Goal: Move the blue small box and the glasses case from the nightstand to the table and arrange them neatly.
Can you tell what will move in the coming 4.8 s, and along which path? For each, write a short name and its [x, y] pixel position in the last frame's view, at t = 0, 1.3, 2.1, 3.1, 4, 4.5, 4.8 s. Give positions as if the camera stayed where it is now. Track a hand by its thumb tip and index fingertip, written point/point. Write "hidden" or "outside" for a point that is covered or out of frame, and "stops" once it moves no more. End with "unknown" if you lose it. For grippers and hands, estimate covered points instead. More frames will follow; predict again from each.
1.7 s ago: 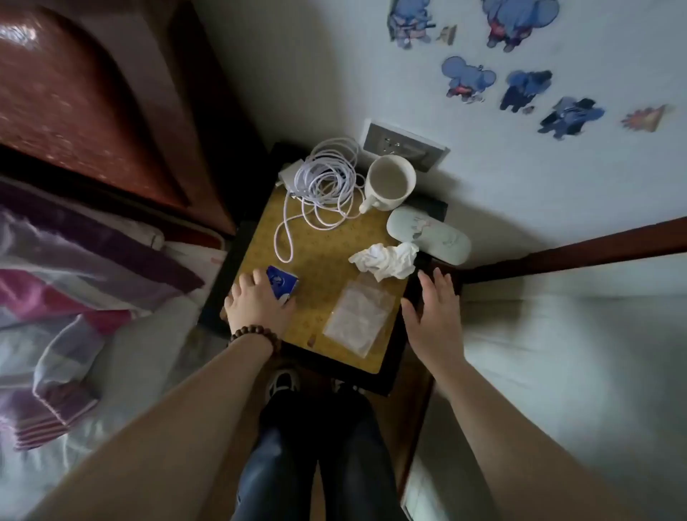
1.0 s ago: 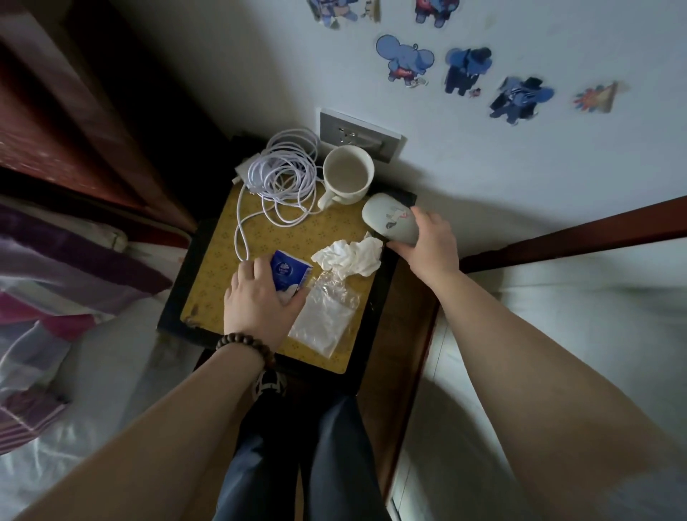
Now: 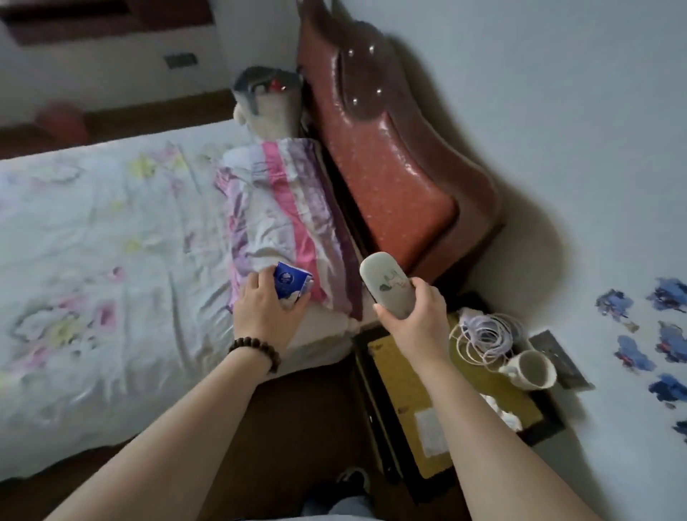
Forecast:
small blue box: [291, 283] outside outside outside outside outside outside
pale green glasses case: [389, 286] outside outside outside outside outside outside
left hand: [310, 287]/[277, 269] outside outside outside outside outside outside
right hand: [376, 304]/[411, 277] outside outside outside outside outside outside

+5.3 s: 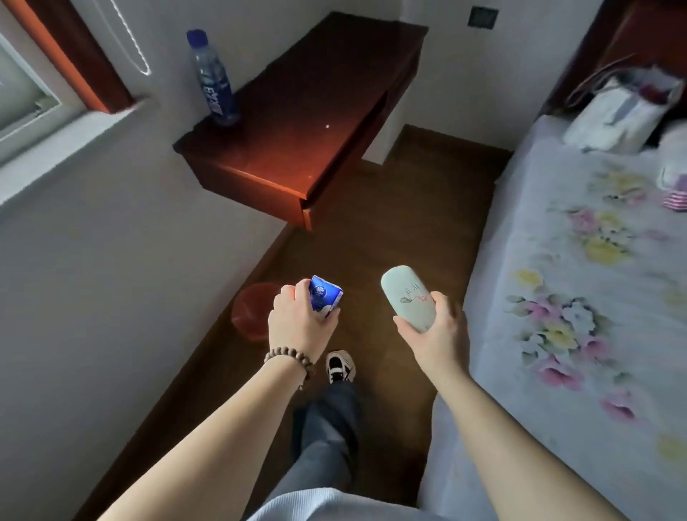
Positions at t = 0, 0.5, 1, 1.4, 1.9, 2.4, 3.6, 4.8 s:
small blue box: [324, 295] [348, 137] [340, 88] [356, 58] [348, 57] [353, 47] [352, 37] [349, 36]
pale green glasses case: [409, 299] [421, 147] [394, 71] [399, 28] [375, 29] [372, 6] [345, 5] [347, 11]
left hand: [336, 305]/[308, 280] [356, 142]/[336, 128] [349, 88]/[327, 81] [365, 56]/[341, 55] [351, 59]/[335, 50] [357, 48]/[340, 41] [356, 38]/[338, 31] [354, 38]/[336, 31]
right hand: [395, 316]/[431, 292] [409, 160]/[437, 145] [390, 81]/[406, 66] [400, 36]/[407, 22] [376, 33]/[380, 21] [372, 18]/[368, 2] [350, 15]/[341, 4] [351, 27]/[342, 19]

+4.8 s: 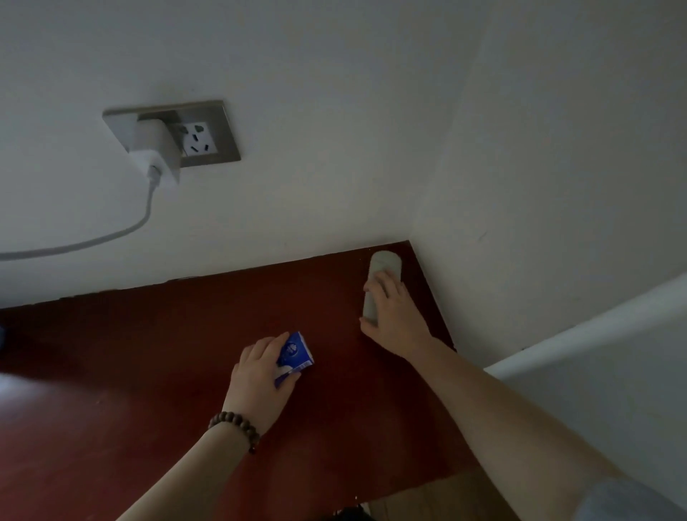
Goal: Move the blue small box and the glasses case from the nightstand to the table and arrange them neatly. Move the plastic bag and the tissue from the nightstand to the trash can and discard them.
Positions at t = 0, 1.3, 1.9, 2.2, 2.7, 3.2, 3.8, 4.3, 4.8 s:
small blue box: [293, 356] [339, 295] [349, 273] [353, 269] [375, 255] [374, 264] [375, 253] [377, 261] [377, 261]
pale green glasses case: [381, 285] [413, 271] stops
left hand: [297, 367]/[285, 327] [340, 305]/[335, 268] [386, 307]/[368, 276] [371, 318]/[354, 280] [377, 283]/[375, 251] [374, 304]/[374, 274] [391, 303]/[389, 263] [342, 308]/[321, 271] [157, 448]/[100, 432]
right hand: [360, 317]/[366, 286] [364, 361]/[384, 327] [363, 360]/[383, 329] [363, 363]/[383, 335] [363, 364]/[382, 335] [363, 365]/[383, 337] [363, 364]/[382, 335] [363, 358]/[382, 320] [201, 433]/[210, 369]

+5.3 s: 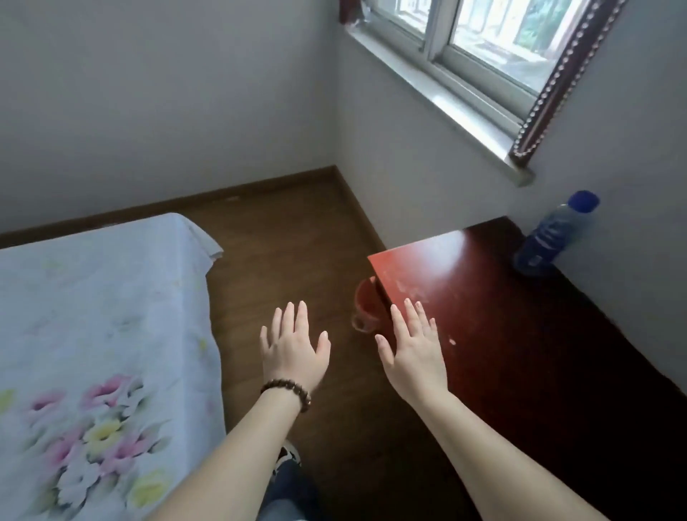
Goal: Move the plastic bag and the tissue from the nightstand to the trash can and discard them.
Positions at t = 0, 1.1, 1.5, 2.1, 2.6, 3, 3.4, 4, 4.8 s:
left hand: [322, 329]/[300, 300] [189, 142]/[168, 135] [169, 120]/[148, 118] [64, 103]/[39, 107] outside outside outside outside outside
right hand: [379, 331]/[395, 300] [239, 126]/[243, 116] [206, 97]/[208, 91] [88, 81]/[83, 76] outside outside outside outside outside

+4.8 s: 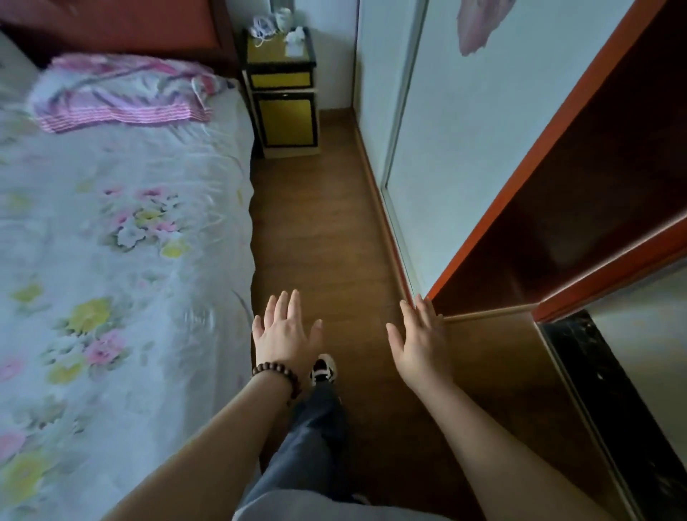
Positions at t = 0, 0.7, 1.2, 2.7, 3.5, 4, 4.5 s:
clear plastic bag: [294, 49] [294, 49] [294, 49] [294, 49] [273, 38] [261, 29] outside
crumpled white tissue: [295, 37] [295, 37] [295, 37] [295, 37] [295, 37] [287, 32] outside
left hand: [317, 315]/[292, 287] [270, 116]/[251, 104] [273, 43]/[257, 35] [308, 48]/[287, 37] [273, 35]/[270, 32] [262, 28]/[258, 24] outside
right hand: [389, 325]/[402, 302] [315, 117]/[325, 109] [311, 46]/[317, 43] [311, 33]/[316, 32] [285, 31]/[291, 26] [286, 32]/[283, 31] outside

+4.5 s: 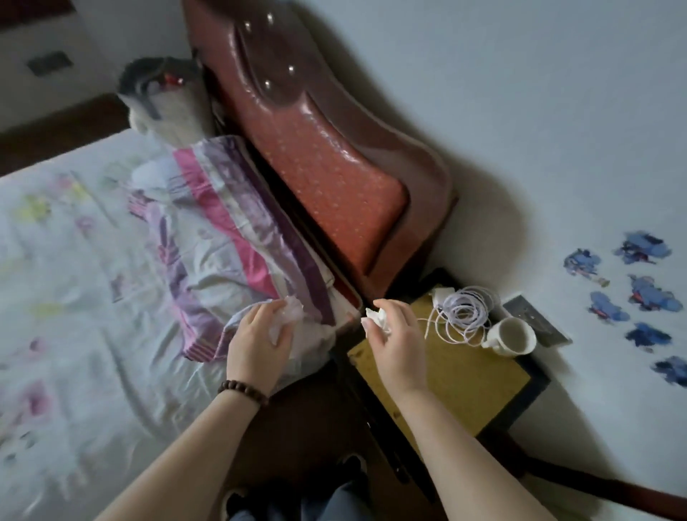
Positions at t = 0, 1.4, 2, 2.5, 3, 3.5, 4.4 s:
clear plastic bag: [288, 320] outside hidden hidden hidden hidden outside
crumpled white tissue: [378, 319] hidden hidden hidden hidden hidden outside
right hand: [366, 319]/[374, 303] outside unknown

